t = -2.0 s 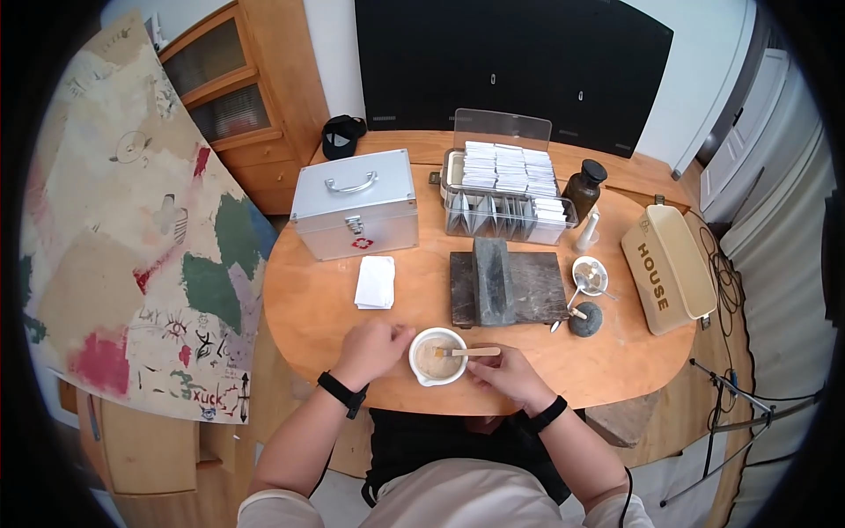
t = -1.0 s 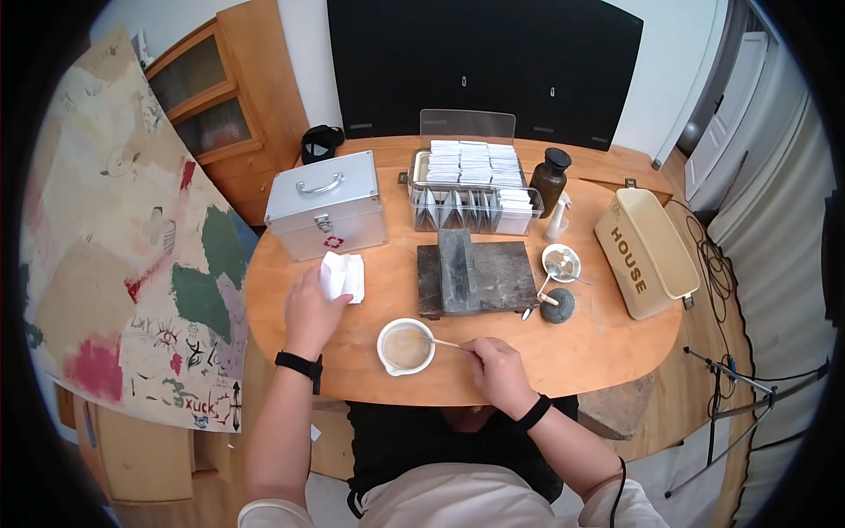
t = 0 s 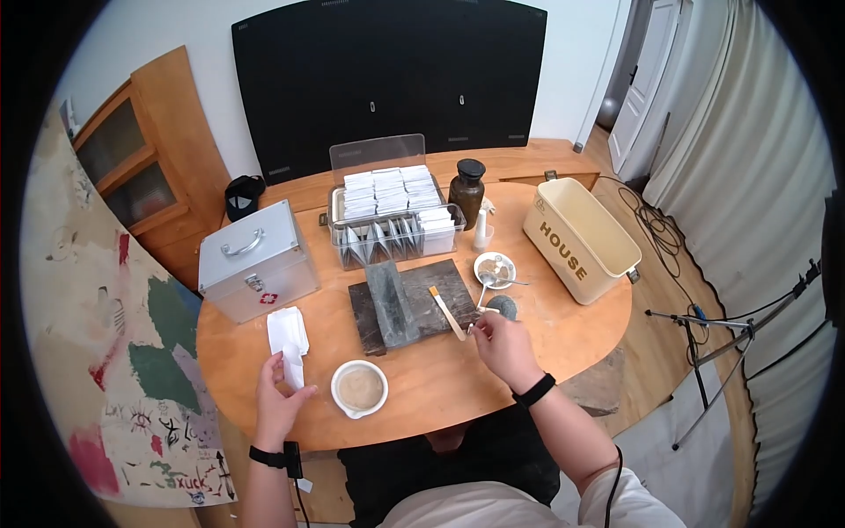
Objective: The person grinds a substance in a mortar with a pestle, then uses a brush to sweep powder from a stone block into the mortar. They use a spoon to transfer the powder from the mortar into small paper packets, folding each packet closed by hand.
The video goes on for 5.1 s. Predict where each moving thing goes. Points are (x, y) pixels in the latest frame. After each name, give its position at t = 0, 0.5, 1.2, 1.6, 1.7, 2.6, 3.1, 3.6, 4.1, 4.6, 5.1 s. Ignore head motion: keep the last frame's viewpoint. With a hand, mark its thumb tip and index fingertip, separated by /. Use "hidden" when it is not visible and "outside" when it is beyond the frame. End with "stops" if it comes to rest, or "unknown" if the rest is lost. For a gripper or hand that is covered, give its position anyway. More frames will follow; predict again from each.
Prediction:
long metal spoon: (482, 297) (481, 316) (486, 273) (435, 304) (388, 357) (363, 371) (367, 374) (382, 375) (391, 368) (383, 340) (367, 343)
white paper packet: (292, 363) (293, 364) (303, 364) (301, 341) (302, 337) (315, 363) (316, 365) (315, 366) (308, 367) (323, 373) (334, 367)
left hand: (313, 390)/(281, 353) (316, 389)/(282, 352) (326, 389)/(292, 351) (320, 366)/(289, 327) (318, 361)/(289, 320) (330, 388)/(305, 344) (332, 389)/(307, 347) (332, 391)/(307, 349) (326, 391)/(299, 347) (337, 400)/(312, 349) (348, 392)/(323, 341)
right hand: (475, 327)/(483, 326) (485, 302)/(480, 300) (500, 280)/(495, 280) (445, 287)/(438, 300) (390, 343)/(384, 350) (381, 363)/(370, 364) (377, 366)/(368, 366) (389, 355)/(382, 355) (408, 345)/(399, 345) (406, 315)/(395, 314) (377, 326)/(369, 322)

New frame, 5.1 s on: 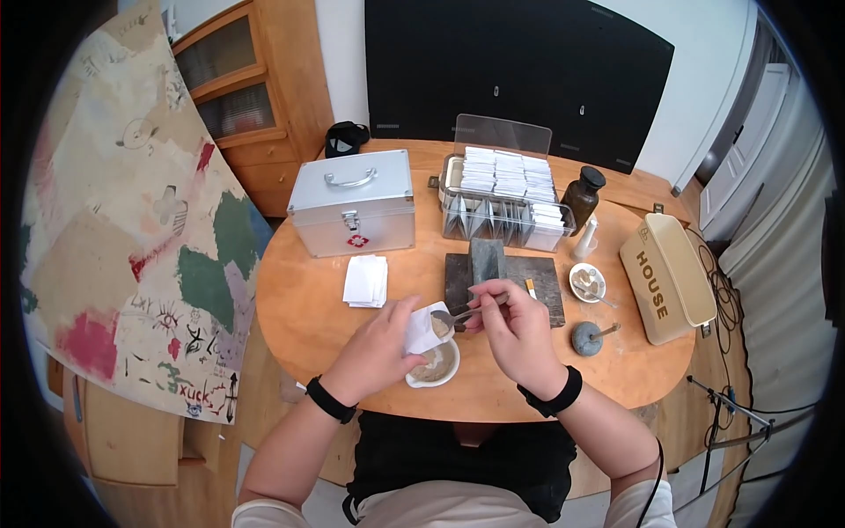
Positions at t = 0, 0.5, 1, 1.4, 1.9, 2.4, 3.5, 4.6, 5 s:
long metal spoon: (470, 313) (462, 314) (463, 312) (488, 296) (453, 353) (450, 343) (467, 347) (445, 352) (444, 354)
white paper packet: (426, 327) (430, 324) (430, 323) (411, 319) (310, 250) (311, 257) stops
left hand: (422, 358)/(417, 298) (427, 356)/(421, 296) (425, 353)/(421, 293) (415, 349)/(398, 289) (335, 263)/(303, 250) (342, 269)/(301, 262) (433, 339)/(400, 308) (428, 332)/(398, 309) (427, 333)/(397, 310)
right hand: (486, 298)/(478, 292) (477, 310)/(464, 297) (478, 313)/(469, 301) (519, 281)/(508, 275) (472, 345)/(464, 341) (469, 346)/(457, 335) (477, 334)/(476, 330) (468, 376)/(447, 363) (464, 381)/(444, 366)

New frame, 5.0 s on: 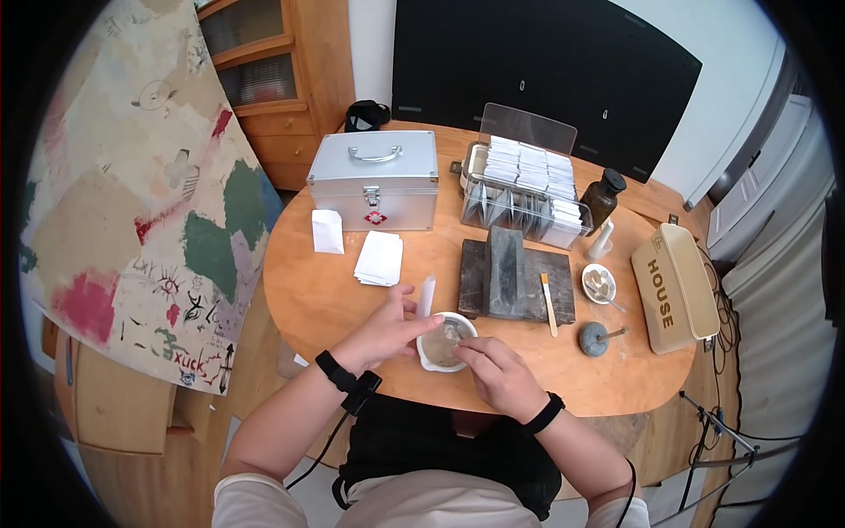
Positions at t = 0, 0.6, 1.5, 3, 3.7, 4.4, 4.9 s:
long metal spoon: (458, 339) (457, 337) (458, 339) (468, 335) (475, 342) (485, 341) (507, 310)
left hand: (442, 316)/(410, 291) (443, 316)/(411, 291) (443, 314)/(413, 289) (449, 321)/(418, 295) (449, 323)/(419, 299) (408, 332)/(394, 277) (421, 344)/(419, 285)
right hand: (475, 368)/(458, 352) (476, 366)/(462, 349) (472, 370)/(458, 351) (479, 343)/(474, 337) (501, 323)/(490, 323) (512, 324)/(500, 324) (539, 298)/(525, 294)

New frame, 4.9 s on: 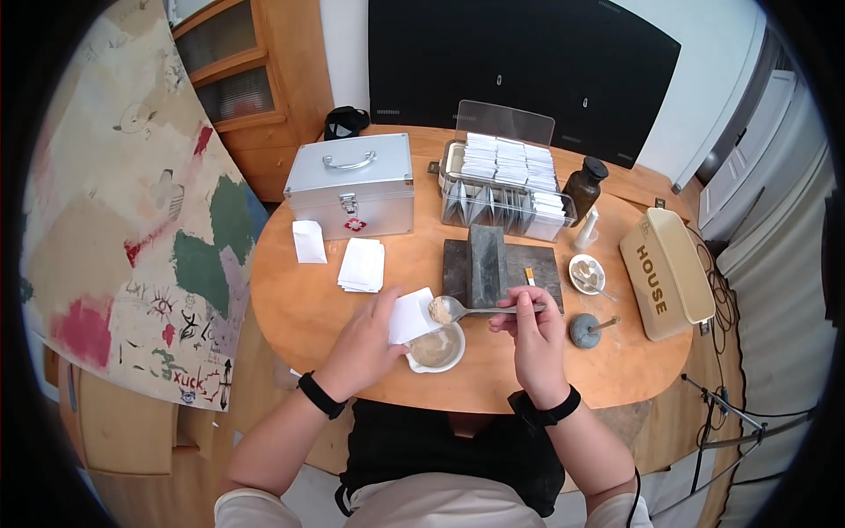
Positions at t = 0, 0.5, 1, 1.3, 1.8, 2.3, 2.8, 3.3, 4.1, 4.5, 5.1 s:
long metal spoon: (487, 310) (438, 329) (460, 333) (452, 341) (448, 340) (463, 350) (460, 341) (473, 343) (445, 331) (466, 338) (454, 339)
white paper packet: (413, 315) (426, 309) (390, 312) (395, 315) (396, 316) (398, 317) (400, 320) (397, 318) (424, 319) (395, 318) (398, 319)
left hand: (406, 350)/(399, 291) (426, 338)/(409, 284) (398, 342)/(373, 294) (402, 346)/(379, 296) unknown
right hand: (519, 296)/(505, 292) (455, 366)/(436, 348) (484, 349)/(471, 333) (477, 346)/(463, 334) (476, 358)/(456, 341) (479, 339)/(473, 329) (486, 331)/(477, 326) (507, 327)/(497, 323) (468, 358)/(453, 342) (492, 345)/(480, 338) (483, 333)/(469, 331)

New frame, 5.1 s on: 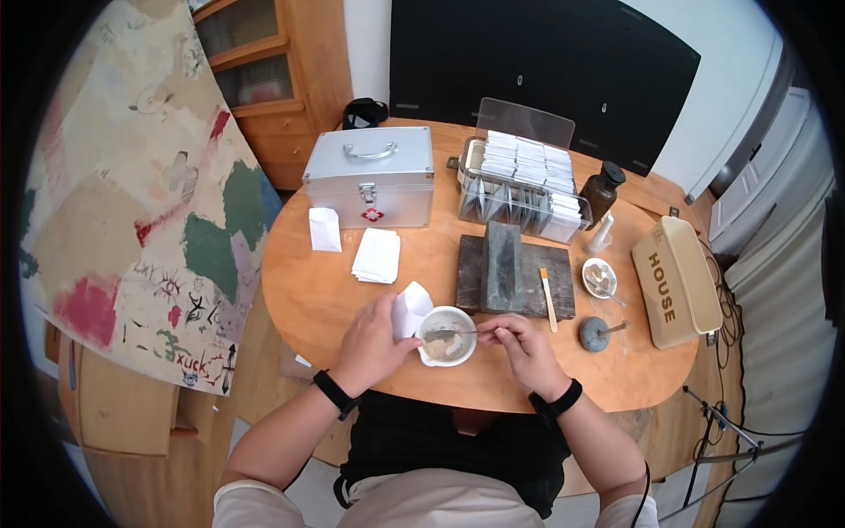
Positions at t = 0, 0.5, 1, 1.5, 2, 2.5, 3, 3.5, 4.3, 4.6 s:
long metal spoon: (467, 333) (475, 339) (471, 335) (480, 338) (478, 316) (457, 309) (483, 330) (497, 333) (474, 337) (460, 337)
white paper packet: (412, 310) (411, 311) (411, 313) (406, 312) (421, 319) (405, 303) (319, 242) (320, 235) (323, 246) (323, 246)
white paper packet: hidden hidden hidden hidden hidden hidden (378, 255) (378, 255) (412, 277) (420, 303)
left hand: (417, 342)/(396, 296) (417, 342)/(398, 297) (418, 345)/(397, 299) (411, 344)/(392, 296) (421, 349)/(408, 298) (417, 330)/(387, 287) (342, 262)/(309, 249) (356, 262)/(321, 244) (411, 301)/(391, 262) (421, 326)/(406, 290)
right hand: (497, 328)/(483, 326) (498, 328)/(489, 326) (499, 325)/(488, 320) (514, 322)/(502, 319) (506, 314)/(497, 305) (483, 347)/(471, 333) (506, 349)/(500, 337) (518, 348)/(510, 337) (482, 352)/(477, 331) (477, 341)/(470, 325)

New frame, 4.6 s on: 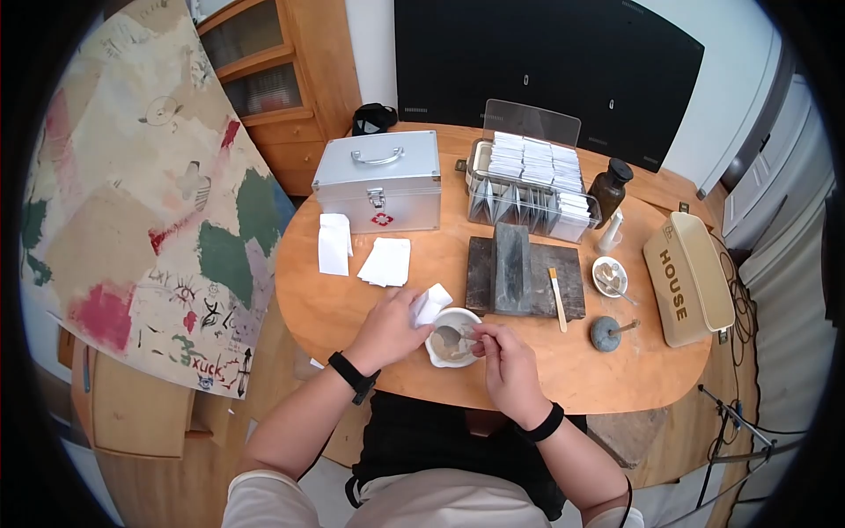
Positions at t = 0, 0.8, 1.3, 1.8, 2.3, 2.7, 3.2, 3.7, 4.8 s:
long metal spoon: (467, 338) (481, 344) (481, 343) (496, 331) (462, 330) (465, 336) (482, 327) (477, 349) (499, 328)
white paper packet: (429, 305) (424, 317) (423, 319) (415, 325) (433, 328) (422, 321) stops
left hand: (430, 327)/(416, 292) (425, 341)/(413, 304) (425, 345)/(412, 308) (407, 351)/(400, 307) (428, 351)/(419, 303) (417, 346)/(408, 305) (419, 345)/(408, 304) (421, 346)/(409, 304) (413, 344)/(404, 300)
right hand: (484, 341)/(477, 326) (504, 331)/(495, 331) (512, 321)/(501, 323) (535, 317)/(521, 315) (479, 368)/(466, 352) (492, 341)/(480, 339) (504, 332)/(492, 332) (500, 338)/(492, 336) (538, 311)/(526, 310)

